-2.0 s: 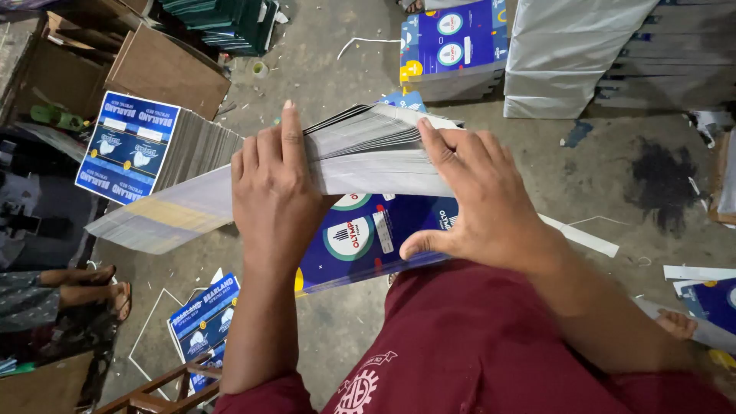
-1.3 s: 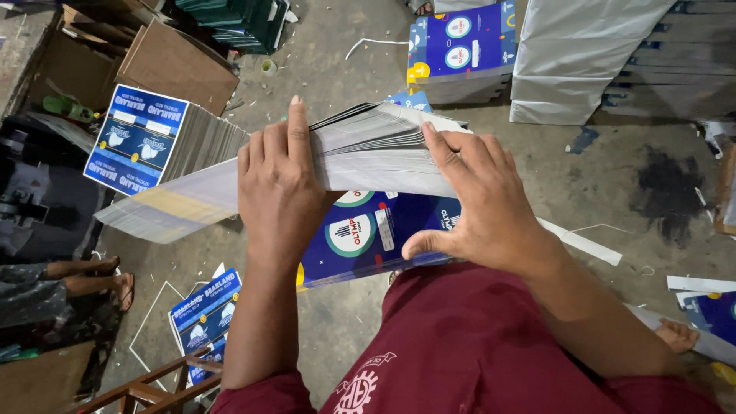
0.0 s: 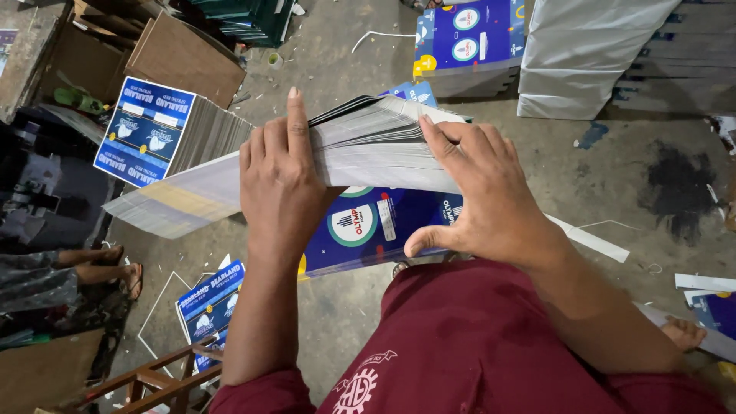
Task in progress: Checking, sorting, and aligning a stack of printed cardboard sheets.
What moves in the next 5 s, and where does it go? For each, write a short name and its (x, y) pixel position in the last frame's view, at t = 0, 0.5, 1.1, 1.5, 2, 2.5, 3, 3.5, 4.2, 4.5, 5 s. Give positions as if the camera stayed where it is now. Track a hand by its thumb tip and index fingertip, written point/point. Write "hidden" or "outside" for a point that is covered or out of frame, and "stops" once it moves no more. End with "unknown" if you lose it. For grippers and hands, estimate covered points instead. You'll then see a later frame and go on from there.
stack of blue Olympic printed sheets: (324, 164) (325, 164) (326, 161) (323, 162) (321, 170) (321, 170) (319, 169) (305, 167) (279, 206) (275, 213) (313, 231)
stack of blue Olympic printed sheets: hidden hidden hidden hidden hidden hidden hidden (343, 104) (234, 158) (242, 156) (355, 122)
left hand: (352, 163)/(287, 88) (358, 172)/(287, 89) (352, 166)/(285, 87) (357, 170)/(284, 90) (347, 176)/(284, 98) (338, 174)/(283, 98) (346, 176)/(278, 98) (356, 192)/(349, 102) (317, 191)/(315, 155) (366, 219)/(323, 165) (331, 231)/(331, 212)
right hand: (406, 261)/(425, 121) (419, 257)/(424, 103) (408, 259)/(422, 113) (413, 261)/(422, 126) (422, 271)/(417, 122) (417, 278)/(416, 130) (422, 269)/(412, 134) (414, 87)/(397, 94) (360, 106)/(368, 112) (361, 140)/(354, 118) (441, 98)/(460, 82)

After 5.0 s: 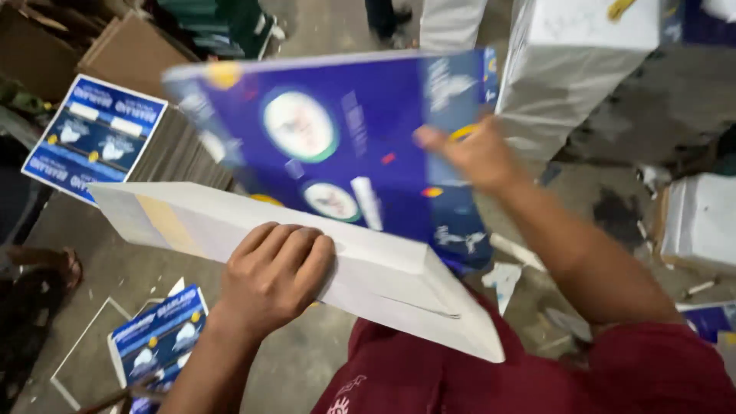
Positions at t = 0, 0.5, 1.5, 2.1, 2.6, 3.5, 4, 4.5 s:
stack of blue Olympic printed sheets: (301, 255) (285, 281) (304, 253) (354, 230) (373, 184) (344, 198) (372, 208) (333, 208)
stack of blue Olympic printed sheets: (339, 149) (393, 167) (354, 169) stops
left hand: (320, 255)/(321, 237) (328, 278)/(330, 262) (382, 311)/(371, 215) (228, 269)/(225, 233) (226, 227)/(223, 205) (217, 230)/(219, 231) (224, 244)/(247, 219) (213, 239)/(216, 220)
right hand: (423, 136)/(440, 124) (472, 135)/(469, 135) (463, 278)/(470, 252) (492, 271)/(512, 228) (545, 225)/(565, 216) (485, 195)/(485, 188) (512, 197)/(507, 202) (473, 220)/(475, 208)

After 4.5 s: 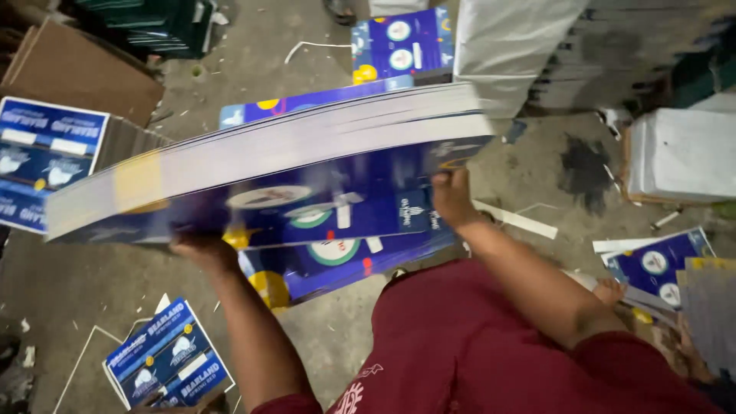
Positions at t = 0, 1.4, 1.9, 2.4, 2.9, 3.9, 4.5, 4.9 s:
stack of blue Olympic printed sheets: (293, 184) outside (390, 3) (388, 9) (382, 17) (301, 4) stops
stack of blue Olympic printed sheets: (316, 101) (316, 101) (316, 101) (316, 101) (316, 101) (316, 101) (284, 11) (264, 28)
left hand: (177, 237)/(179, 219) outside/(297, 17) (345, 43)/(338, 66) (350, 61)/(343, 79) (353, 75)/(337, 87) (447, 115)/(435, 131) (388, 240)/(392, 246) (208, 179)/(212, 182)
right hand: (438, 176)/(440, 165) outside/(462, 12) (467, 54)/(457, 80) (467, 64)/(466, 87) (439, 69)/(443, 80) (405, 26)/(400, 46) (368, 12)/(371, 31) (359, 41)/(358, 40)

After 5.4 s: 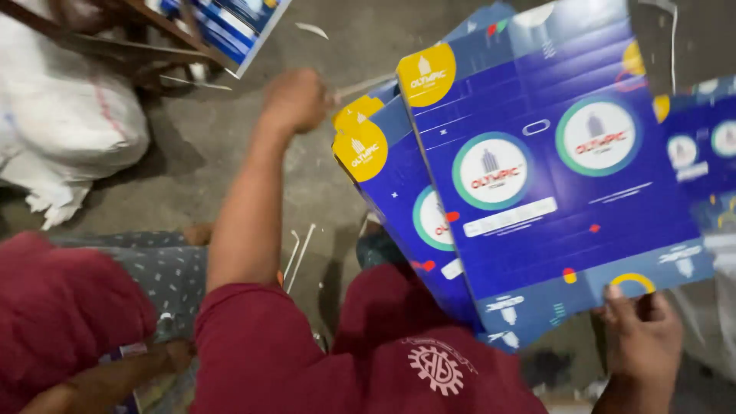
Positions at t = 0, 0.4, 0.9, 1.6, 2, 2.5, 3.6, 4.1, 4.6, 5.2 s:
stack of blue Olympic printed sheets: (552, 167) (523, 195) (513, 188) (469, 214) (468, 207) (453, 228) (492, 178) (475, 75) (504, 135) (531, 210)
thin cardboard offcut strip: (362, 87) (301, 70) hidden hidden hidden hidden hidden hidden hidden hidden
left hand: (337, 98)/(318, 94) (290, 89)/(273, 83) (406, 71)/(406, 78) (409, 111)/(388, 96) (400, 114)/(378, 93) (350, 173)/(360, 179) (372, 68)/(379, 62) (358, 13)/outside (418, 14)/outside (366, 131)/outside
right hand: (615, 288)/(624, 275) (604, 315)/(610, 309) (625, 297)/(626, 295) (575, 280)/(590, 288) (570, 285)/(572, 287) (557, 292)/(549, 280) (613, 408)/(625, 382) unknown

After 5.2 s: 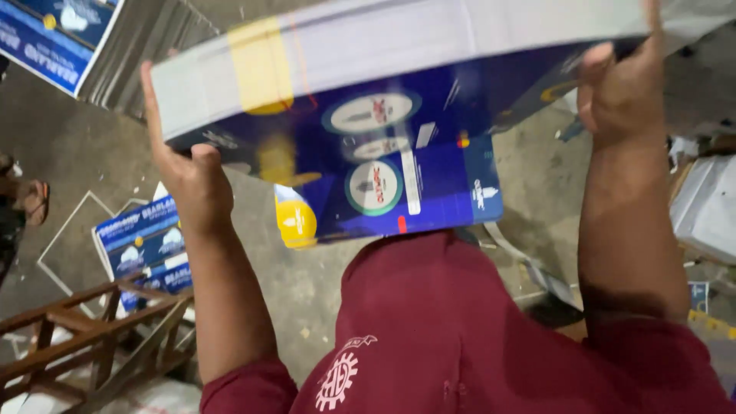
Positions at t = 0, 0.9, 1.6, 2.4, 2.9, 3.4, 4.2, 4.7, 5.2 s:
stack of blue Olympic printed sheets: (385, 86) (348, 105) (349, 67) (354, 60) (369, 58) (378, 62) (368, 63) (381, 43) (367, 140)
left hand: (204, 161)/(150, 65) (212, 174)/(158, 133) (338, 116)/(267, 39) (357, 100)/(276, 24) (362, 94)/(291, 29) (373, 96)/(302, 30) (426, 97)/outside (424, 75)/outside (429, 158)/(398, 69)
right hand: (605, 62)/outside (505, 104)/outside (550, 91)/outside (474, 8)/outside (454, 2)/outside outside outside (587, 161)/(606, 93) (705, 30)/outside

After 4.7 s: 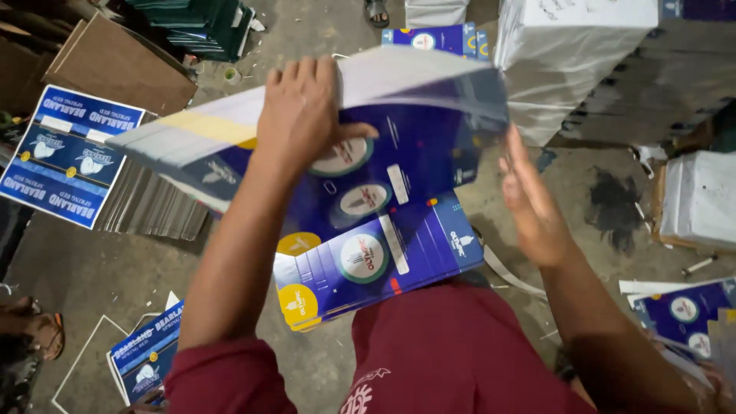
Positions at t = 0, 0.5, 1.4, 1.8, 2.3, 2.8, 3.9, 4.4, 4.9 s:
stack of blue Olympic printed sheets: (333, 127) (331, 198) (326, 192) (344, 181) stops
left hand: (372, 142)/(326, 73) (386, 203)/(342, 142) (356, 204)/(323, 149) (361, 193)/(317, 147) (357, 193)/(317, 146) (356, 197)/(316, 147) (356, 194)/(315, 148) (355, 192)/(313, 146) (350, 198)/(312, 147)
right hand: (507, 180)/(509, 127) (545, 76)/(496, 59) (495, 214)/(510, 144) (485, 224)/(497, 152) (479, 228)/(496, 155) (468, 214)/(488, 147) (462, 220)/(481, 149) (458, 230)/(479, 162) (457, 221)/(477, 148)

